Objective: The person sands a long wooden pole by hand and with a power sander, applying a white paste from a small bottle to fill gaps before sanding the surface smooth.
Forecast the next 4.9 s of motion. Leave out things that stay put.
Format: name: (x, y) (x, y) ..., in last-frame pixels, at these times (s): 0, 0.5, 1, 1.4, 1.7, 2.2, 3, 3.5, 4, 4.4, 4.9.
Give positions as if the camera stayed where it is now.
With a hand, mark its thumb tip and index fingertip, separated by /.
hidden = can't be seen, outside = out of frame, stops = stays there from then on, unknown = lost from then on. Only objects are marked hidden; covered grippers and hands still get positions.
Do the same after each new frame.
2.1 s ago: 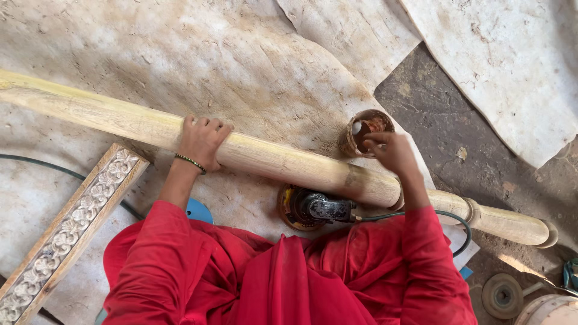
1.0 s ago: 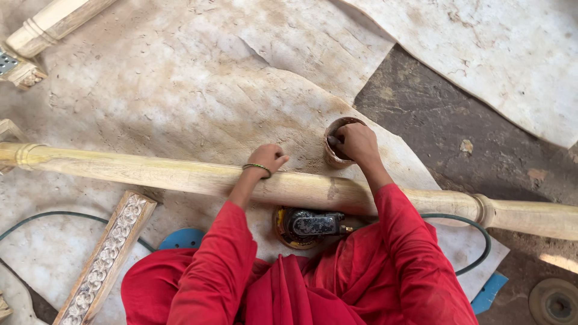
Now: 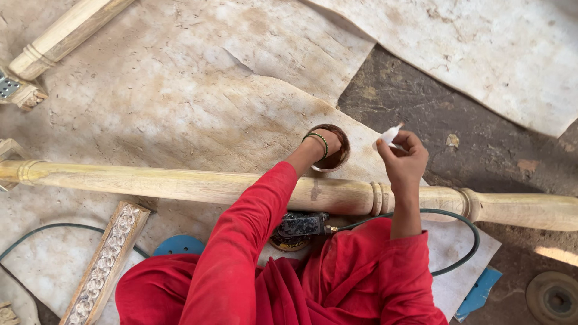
small white glue bottle: (388, 136) (378, 132) (368, 133) (367, 131) (368, 132) (372, 128) (300, 168) (287, 176) (287, 176) (290, 171) (299, 164)
left hand: (329, 148)/(329, 147) (323, 144)/(324, 144) (318, 152)/(336, 148) (329, 147)/(330, 145) (325, 153)/(326, 150) (329, 141)/(329, 140) (238, 155)/(237, 153) (236, 151)/(233, 148) (237, 155)/(235, 153) (254, 177)/(259, 179) (270, 190)/(268, 193)
right hand: (381, 140)/(389, 136) (369, 140)/(377, 130) (361, 143)/(367, 132) (360, 140)/(366, 131) (362, 140)/(368, 130) (368, 137)/(372, 126) (302, 168)/(299, 164) (286, 180)/(290, 172) (285, 181)/(291, 173) (288, 174)/(291, 166) (299, 163)/(298, 161)

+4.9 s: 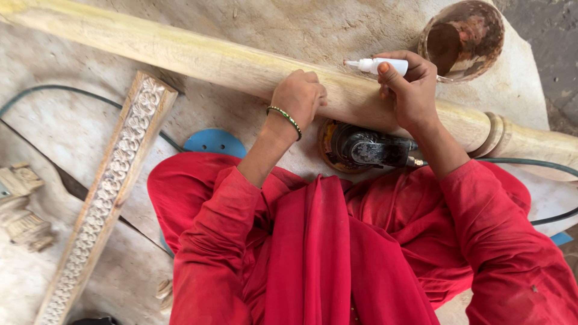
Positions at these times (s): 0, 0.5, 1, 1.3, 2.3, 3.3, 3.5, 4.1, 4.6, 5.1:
small white glue bottle: (382, 66) (386, 65) (387, 68) (385, 67) (378, 68) (402, 55) (398, 52) (407, 48) (424, 60) (490, 59)
left hand: (325, 98)/(321, 100) (311, 100)/(321, 87) (329, 141)/(321, 99) (327, 146)/(317, 104) (325, 136)/(313, 96) (332, 132)/(315, 91) (330, 126)/(317, 87) (327, 117)/(315, 84) (286, 115)/(246, 78) (223, 97)/(198, 60)
right hand: (382, 65)/(378, 60) (386, 64)/(380, 60) (388, 67)/(383, 63) (387, 65)/(383, 60) (383, 67)/(376, 62) (414, 61)/(402, 52) (415, 57)/(400, 46) (425, 55)/(409, 44) (442, 66)/(423, 55) (511, 60)/(483, 51)

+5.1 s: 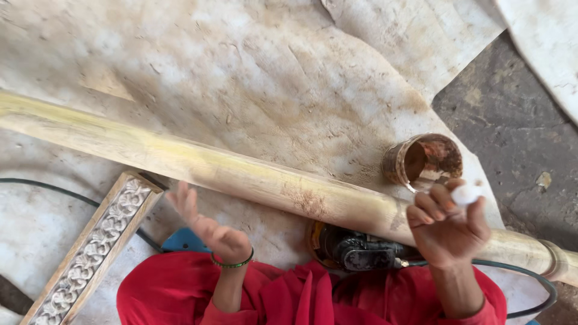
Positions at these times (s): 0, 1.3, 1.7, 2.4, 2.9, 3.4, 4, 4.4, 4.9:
small white glue bottle: (465, 194) (518, 209) (535, 201) (513, 200) (427, 193) (356, 196) (342, 219) (339, 220) (338, 222)
left hand: (215, 226)/(192, 187) (401, 184)/(402, 177) (395, 158)/(389, 153) (406, 169)/(399, 164) (378, 167)/(372, 161) (251, 230)/(251, 225) (289, 229)/(288, 226) (299, 231)/(297, 228) (302, 233)/(300, 229)
right hand: (483, 197)/(458, 186) (534, 217)/(513, 206) (554, 211)/(526, 208) (532, 211)/(509, 199) (442, 196)/(432, 188) (359, 191)/(356, 193) (336, 219)/(337, 215) (331, 220)/(334, 216) (332, 223)/(334, 219)

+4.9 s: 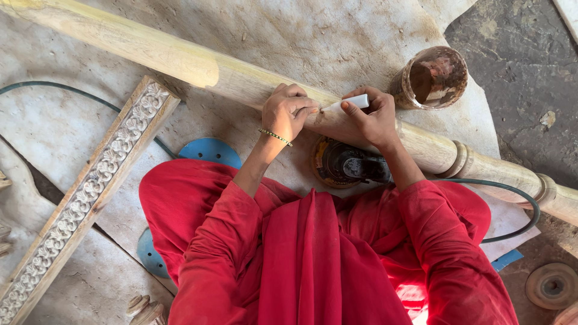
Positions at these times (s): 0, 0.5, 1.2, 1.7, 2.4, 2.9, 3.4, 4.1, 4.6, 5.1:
small white glue bottle: (350, 104) (359, 97) (361, 95) (362, 95) (363, 97) (366, 97) (371, 96) (382, 93) (381, 100) (371, 96)
left hand: (316, 109)/(315, 104) (317, 115)/(318, 114) (325, 141)/(321, 111) (331, 157)/(325, 120) (316, 139)/(289, 99) (321, 150)/(306, 112) (342, 152)/(321, 108) (350, 210)/(358, 174) (339, 191)/(341, 153) (324, 159)/(339, 145)
right hand: (344, 103)/(346, 102) (357, 93)/(356, 93) (361, 92)/(358, 90) (363, 90)/(359, 90) (366, 92)/(362, 93) (370, 92)/(364, 91) (373, 94)/(368, 93) (391, 87)/(380, 87) (391, 95)/(381, 94) (379, 96)/(373, 93)

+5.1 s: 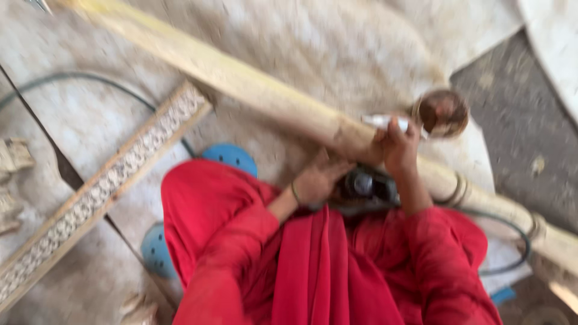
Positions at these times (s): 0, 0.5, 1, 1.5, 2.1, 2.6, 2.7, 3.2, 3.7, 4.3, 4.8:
small white glue bottle: (387, 122) (378, 125) (368, 104) (356, 88) (388, 102) (369, 111) (367, 113) (363, 116) stops
left hand: (337, 176)/(353, 164) (311, 139)/(315, 132) (433, 94)/(429, 93) (407, 89)/(400, 91) (359, 85)/(359, 84) (309, 129)/(309, 128) (312, 128)/(311, 126) (315, 123)/(313, 121) stops
right hand: (394, 122)/(388, 119) (378, 121)/(375, 118) (368, 121)/(366, 121) (356, 113)/(357, 111) (390, 100)/(388, 98) (368, 110)/(369, 106) (364, 111)/(367, 107) (356, 118)/(365, 112) (353, 119)/(363, 112) stops

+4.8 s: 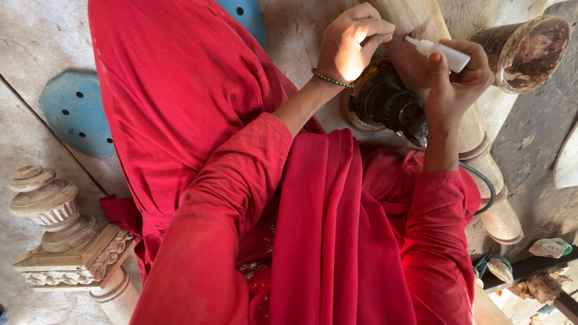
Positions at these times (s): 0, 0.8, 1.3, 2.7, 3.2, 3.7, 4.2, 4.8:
small white glue bottle: (443, 54) (451, 55) (455, 58) (480, 141) (482, 135) (479, 132) (476, 128) (500, 161)
left hand: (387, 33)/(389, 29) (373, 52)/(393, 37) (370, 90)/(385, 47) (358, 81)/(377, 43) (364, 79)/(382, 41) (361, 89)/(376, 48) (365, 87)/(386, 48) outside
right hand: (436, 53)/(444, 48) (459, 54)/(451, 50) (464, 57)/(457, 51) (494, 156)/(474, 144) (493, 149)/(470, 141) (491, 144)/(467, 138) (488, 140)/(469, 132) (512, 174)/(501, 156)

